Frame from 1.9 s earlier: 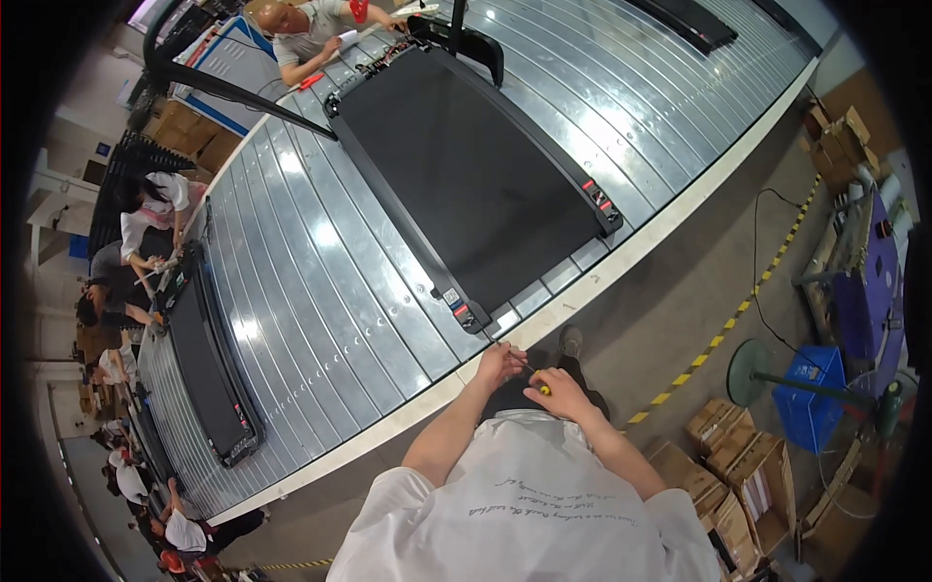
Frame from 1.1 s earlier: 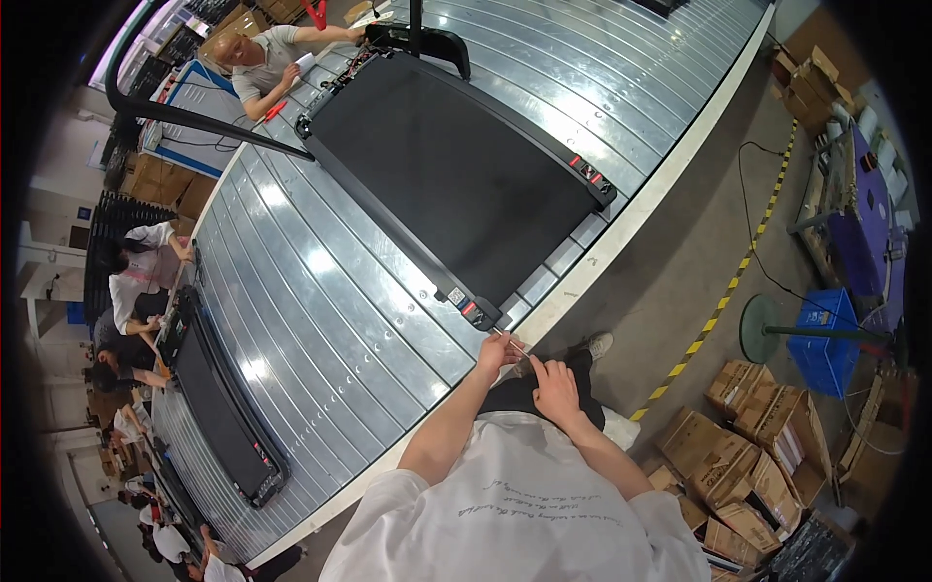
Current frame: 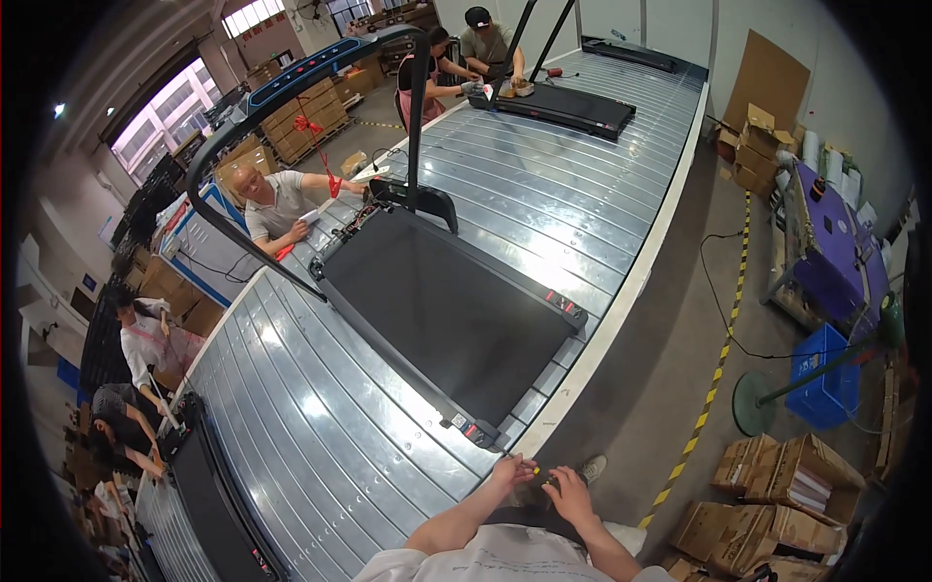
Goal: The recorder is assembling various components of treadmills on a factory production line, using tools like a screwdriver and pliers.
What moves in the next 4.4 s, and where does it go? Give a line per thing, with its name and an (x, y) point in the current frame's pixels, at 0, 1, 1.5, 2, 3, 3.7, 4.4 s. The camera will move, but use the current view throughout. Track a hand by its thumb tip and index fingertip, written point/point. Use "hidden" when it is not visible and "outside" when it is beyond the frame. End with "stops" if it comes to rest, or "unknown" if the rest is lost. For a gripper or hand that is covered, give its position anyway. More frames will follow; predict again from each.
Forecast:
yellow and black T-handle screwdriver: (536, 471) (552, 455) (571, 438) (565, 455) (558, 436) (630, 299) (655, 258)
left hand: (519, 455)/(530, 462) (542, 438)/(546, 444) (552, 427)/(558, 432) (554, 435)/(559, 442) (534, 424)/(537, 430) (494, 461)/(499, 465) (575, 403)/(570, 408)
right hand: (547, 484)/(557, 470) (572, 462)/(580, 452) (575, 463)/(588, 441) (587, 453)/(579, 455) (573, 433)/(560, 430) (633, 307)/(632, 295) (667, 249)/(662, 252)

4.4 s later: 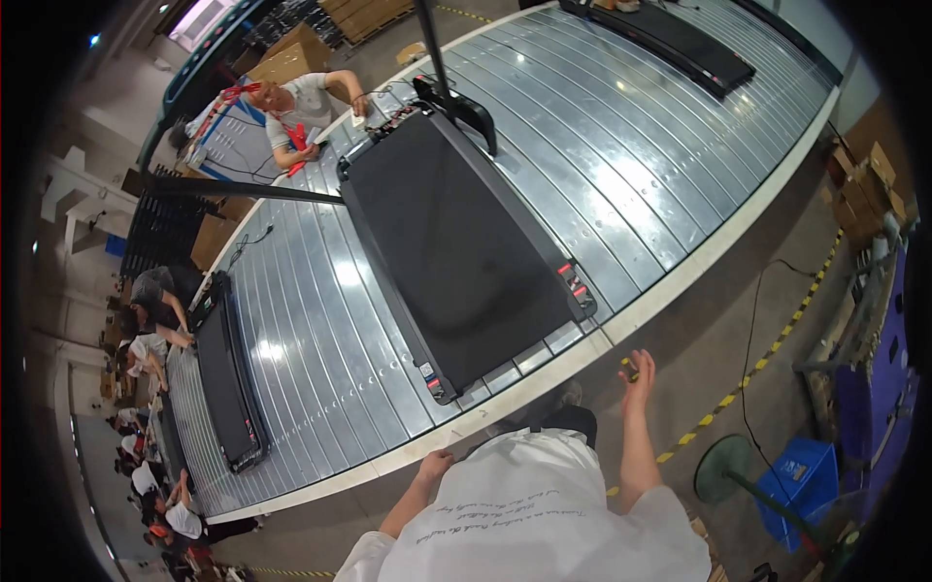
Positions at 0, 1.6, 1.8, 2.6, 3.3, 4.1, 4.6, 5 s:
yellow and black T-handle screwdriver: (623, 359) (628, 393) (645, 368) (642, 365) (543, 388) (358, 539) (304, 528) (293, 537)
red safety key with cord and clip: (245, 93) (236, 97) (241, 81) (386, 455) (485, 507) (387, 547) (351, 517) (338, 521)
left hand: (451, 457)/(451, 454) (216, 79)/(221, 81) (232, 61)/(233, 65) (375, 444)/(385, 450) (470, 518)/(476, 518) (351, 560)/(356, 557) (319, 534)/(320, 529) (308, 542)/(308, 537)
right hand: (642, 360)/(641, 351) (631, 398)/(638, 379) (667, 367)/(662, 359) (652, 377)/(647, 371) (561, 375)/(549, 380) (345, 543)/(352, 544) (307, 539)/(316, 540) (296, 547)/(302, 547)

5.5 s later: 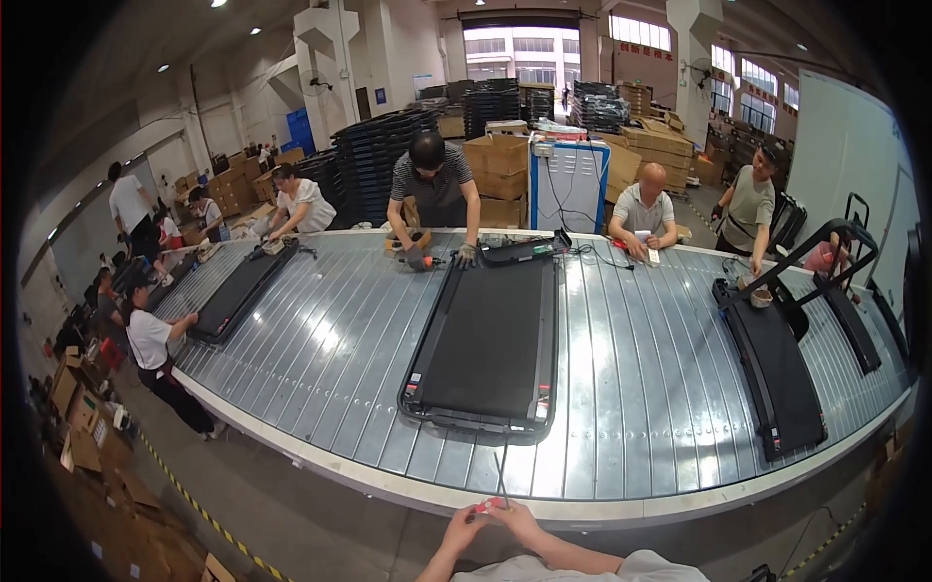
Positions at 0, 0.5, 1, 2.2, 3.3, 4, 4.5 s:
yellow and black T-handle screwdriver: (504, 495) (554, 473) (533, 481) (498, 474) (480, 498) (476, 467) (448, 297)
red safety key with cord and clip: (486, 508) (531, 472) (507, 458) (471, 454) (465, 480) (471, 453) (456, 285)
black folding treadmill handlebar with console: (473, 426) (473, 426) (477, 425) (474, 426) (470, 403) (437, 342) (439, 248)
left hand: (484, 517)/(481, 508) (464, 456)/(456, 459) (474, 428)/(475, 420) (480, 433)/(475, 422) (422, 399)/(426, 399) (372, 334)/(381, 309) (372, 239)/(374, 231)
right hand: (490, 507)/(487, 506) (532, 471)/(530, 469) (525, 471)/(522, 471) (488, 467)/(484, 466) (483, 485)/(475, 486) (478, 447)/(476, 446) (449, 278)/(446, 277)

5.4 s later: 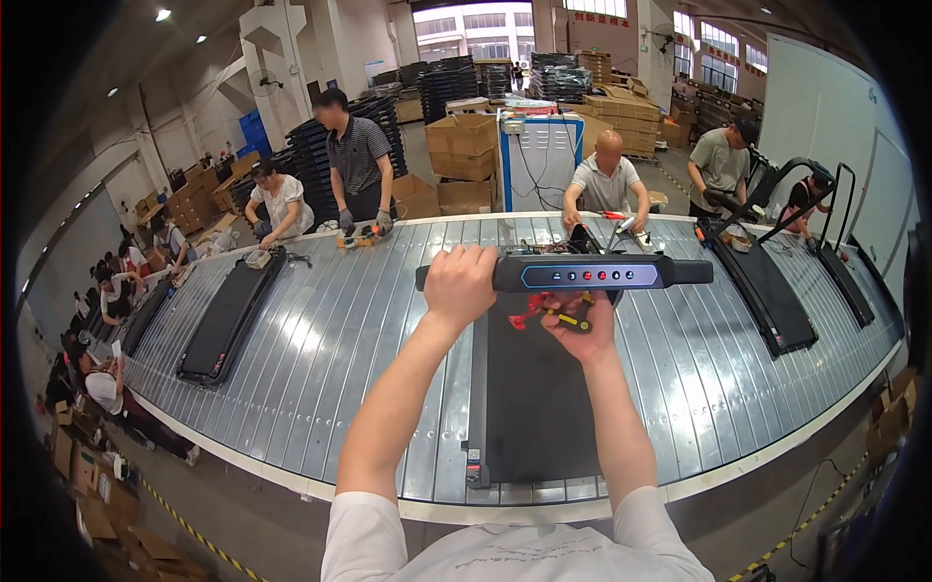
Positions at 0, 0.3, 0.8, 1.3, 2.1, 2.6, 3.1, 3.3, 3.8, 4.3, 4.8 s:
yellow and black T-handle screwdriver: (571, 316) (570, 312) (624, 416) (608, 529) (613, 529) (633, 512) (622, 522) (620, 520) (622, 515) (624, 529) (733, 494)
red safety key with cord and clip: (533, 306) (545, 307) (544, 194) stops
black folding treadmill handlebar with console: (588, 275) (588, 271) (584, 173) (563, 116) (565, 116) (568, 122) (560, 121) (540, 124) (562, 113) (555, 128) (788, 146)
left hand: (484, 267)/(488, 261) (519, 291)/(524, 243) (564, 186)/(574, 172) (555, 120)/(558, 113) (556, 123)/(563, 110) (568, 126)/(574, 121) (577, 119)/(577, 117) (580, 123)/(579, 119) (576, 122)/(572, 114) (594, 139)/(589, 132) (804, 162)/(798, 153)
right hand: (589, 278)/(573, 286) (588, 273)/(572, 282) (621, 407)/(613, 392) (601, 532)/(605, 525) (611, 538)/(610, 537) (629, 522)/(627, 520) (615, 529)/(614, 526) (612, 525)/(611, 523) (617, 522)/(621, 520) (623, 531)/(630, 524) (749, 491)/(748, 487)

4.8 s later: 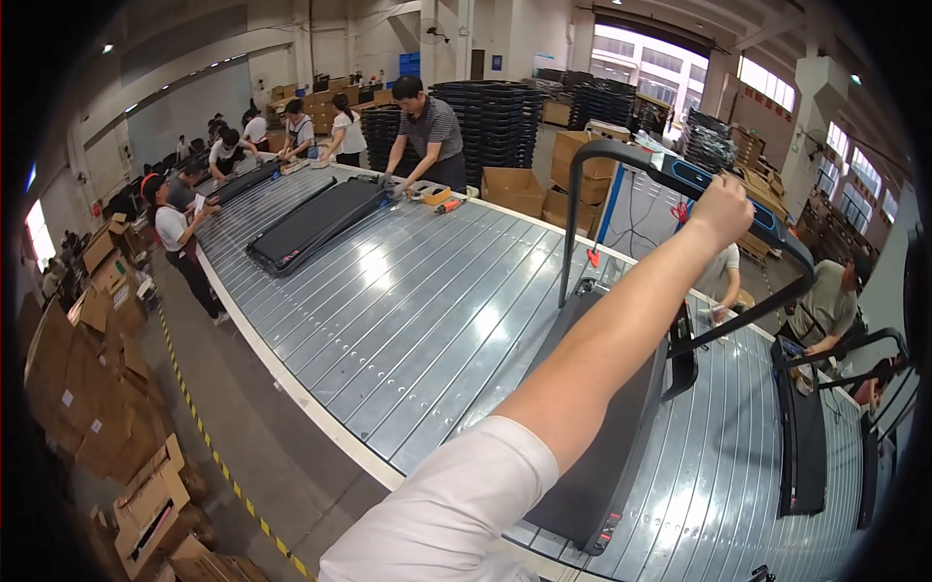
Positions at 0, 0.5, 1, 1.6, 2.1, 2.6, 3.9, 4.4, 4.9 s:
yellow and black T-handle screwdriver: (554, 557) (674, 579) (681, 574) (687, 575) hidden hidden hidden hidden hidden
black folding treadmill handlebar with console: (717, 191) (769, 208) (788, 226) (782, 225) (735, 186) (712, 178) (691, 178) (735, 208) (748, 212)
left hand: (739, 215)/(734, 203) (813, 247)/(811, 237) (830, 272)/(830, 265) (821, 267)/(822, 257) (762, 207)/(760, 198) (735, 191)/(731, 187) (710, 202)/(707, 195) (740, 229)/(737, 210) (758, 234)/(751, 230)
right hand: (571, 567)/(575, 563) outside/(669, 581) (695, 578)/(684, 577) (683, 581)/(695, 578) (613, 569)/(609, 565) (597, 559)/(594, 556) (609, 553)/(613, 554) (743, 217)/(739, 218) (775, 301)/(764, 304)

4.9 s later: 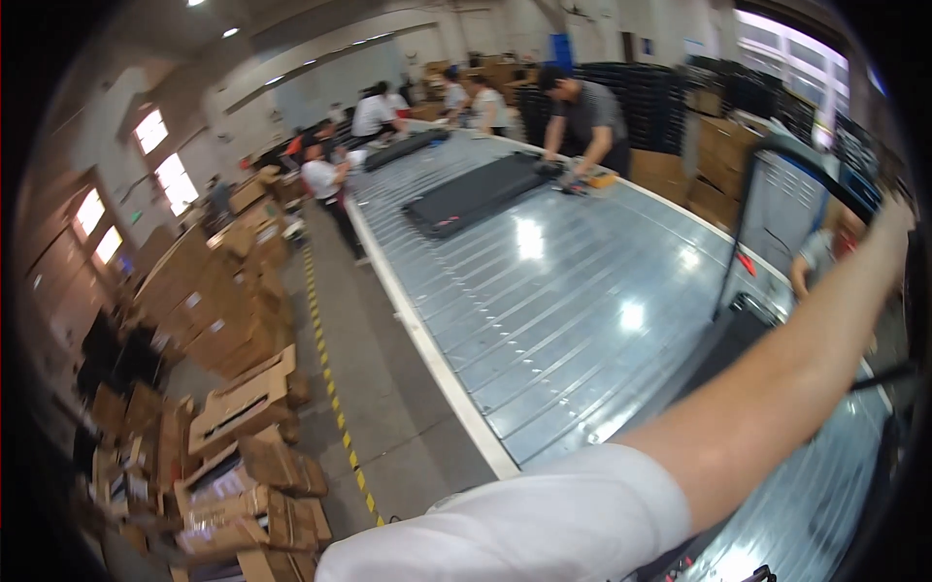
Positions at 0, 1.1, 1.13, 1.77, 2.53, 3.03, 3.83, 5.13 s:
yellow and black T-handle screwdriver: hidden outside outside (593, 530) (577, 515) (562, 516) (559, 525) (546, 510)
black folding treadmill handlebar with console: (884, 211) hidden hidden hidden hidden hidden (905, 231) hidden
right hand: (899, 332)/(887, 336) outside outside (578, 536)/(604, 530) (571, 517)/(585, 512) (557, 533)/(558, 524) (544, 530)/(556, 538) (545, 531)/(541, 517)

